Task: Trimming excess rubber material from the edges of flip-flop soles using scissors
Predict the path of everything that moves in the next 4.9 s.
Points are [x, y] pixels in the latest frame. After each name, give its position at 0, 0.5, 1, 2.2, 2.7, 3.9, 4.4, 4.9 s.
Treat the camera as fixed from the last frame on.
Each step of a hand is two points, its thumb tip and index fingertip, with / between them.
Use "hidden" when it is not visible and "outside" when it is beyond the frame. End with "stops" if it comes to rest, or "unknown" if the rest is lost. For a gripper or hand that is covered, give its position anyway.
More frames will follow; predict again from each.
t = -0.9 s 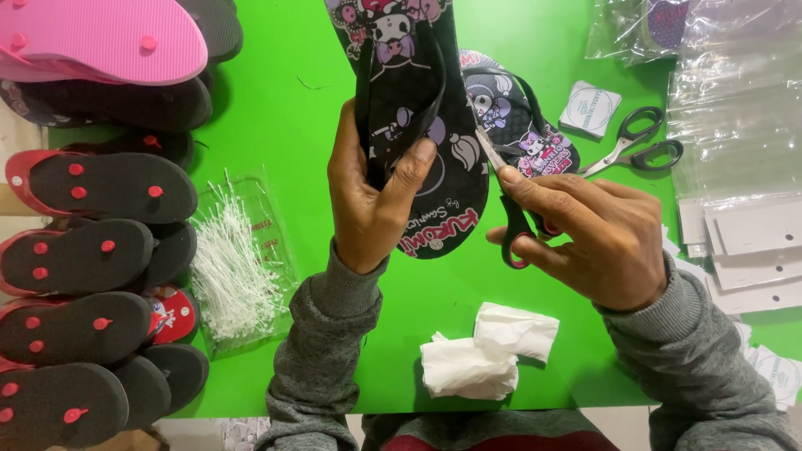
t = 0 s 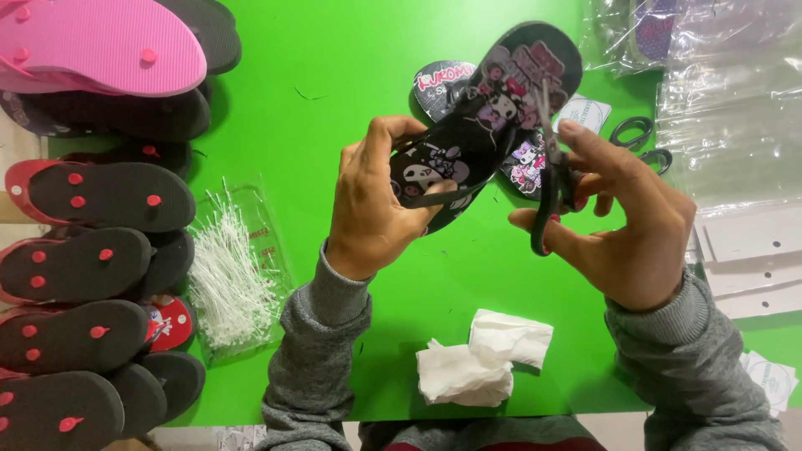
black cartoon-print flip-flop: [482, 132] [455, 214] [459, 152] [393, 148] [384, 145] [398, 149] stops
scissors with black and red handles: [551, 169] [550, 170] [533, 188] [485, 203] [474, 224] [464, 230] stops
left hand: [452, 187]/[419, 135] [448, 163]/[451, 170] [418, 175]/[359, 132] [387, 156]/[347, 140] [376, 155]/[334, 135] [394, 162]/[355, 131] [398, 170]/[358, 140] [397, 171]/[358, 142]
right hand: [520, 212]/[574, 141] [533, 217]/[530, 155] [498, 206]/[518, 165] [483, 227]/[488, 179] [476, 247]/[478, 210] [474, 255]/[468, 220] stops

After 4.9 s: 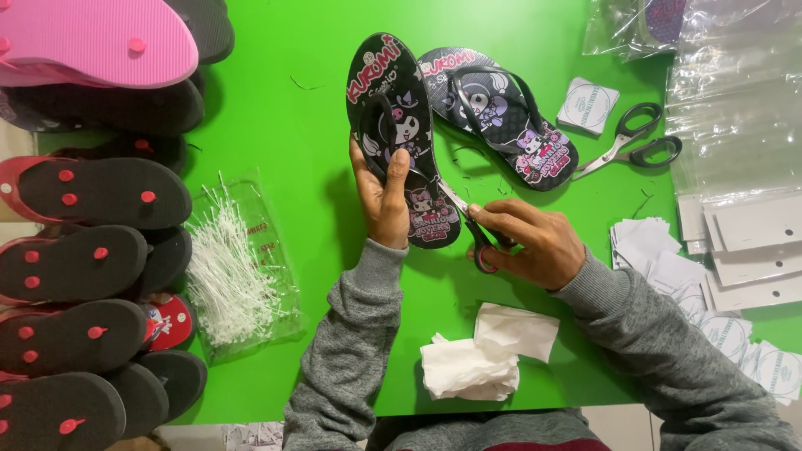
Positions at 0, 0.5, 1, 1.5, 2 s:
black cartoon-print flip-flop: [403, 142] [402, 142] [406, 143] [405, 143] [434, 178]
scissors with black and red handles: [470, 220] [469, 220] [468, 220] [469, 221] [512, 176]
left hand: [399, 163]/[358, 134] [399, 159]/[358, 129] [405, 161]/[364, 129] [409, 160]/[365, 126] [445, 207]/[407, 133]
right hand: [482, 246]/[474, 215] [481, 244]/[471, 215] [477, 246]/[470, 213] [476, 242]/[470, 209] [496, 218]/[518, 164]

